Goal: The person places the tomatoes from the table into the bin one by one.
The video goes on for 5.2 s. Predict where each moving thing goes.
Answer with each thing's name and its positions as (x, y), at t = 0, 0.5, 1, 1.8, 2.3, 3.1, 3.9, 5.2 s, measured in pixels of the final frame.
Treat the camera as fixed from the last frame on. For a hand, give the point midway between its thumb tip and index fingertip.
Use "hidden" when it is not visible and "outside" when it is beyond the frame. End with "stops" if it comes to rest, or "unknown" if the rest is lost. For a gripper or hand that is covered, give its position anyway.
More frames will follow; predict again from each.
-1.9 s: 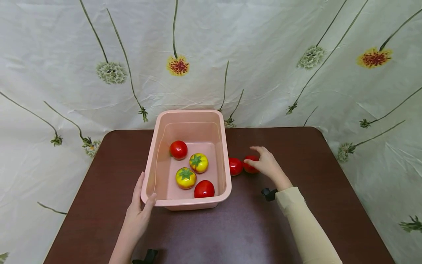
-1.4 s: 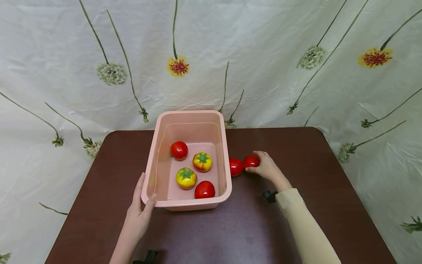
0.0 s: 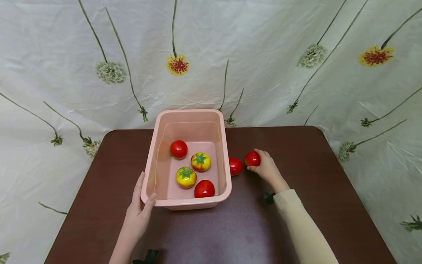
red and yellow tomato: (253, 160) (255, 151) (251, 143) (240, 133) (231, 134) (211, 148) (204, 162) (200, 161)
right hand: (243, 157) (245, 148) (241, 139) (230, 131) (220, 132) (200, 147) (191, 161) (199, 153)

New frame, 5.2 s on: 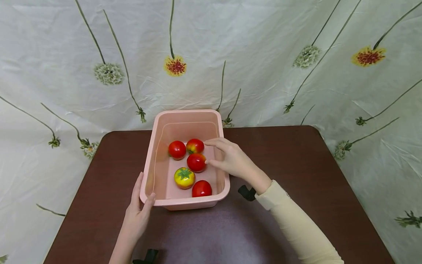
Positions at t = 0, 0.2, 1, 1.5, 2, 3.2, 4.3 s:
right hand: (198, 153) (203, 148) (222, 143) (225, 146) (224, 152) (219, 163) (220, 163)

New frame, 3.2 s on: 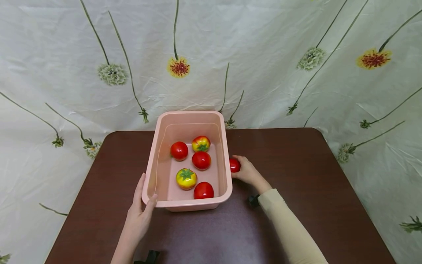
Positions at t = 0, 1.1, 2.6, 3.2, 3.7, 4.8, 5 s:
red and yellow tomato: (234, 166) (235, 166) (249, 146) (241, 137) (224, 140) (205, 160) (204, 163)
right hand: (222, 164) (222, 164) (239, 143) (231, 135) (215, 138) (194, 160) (192, 162)

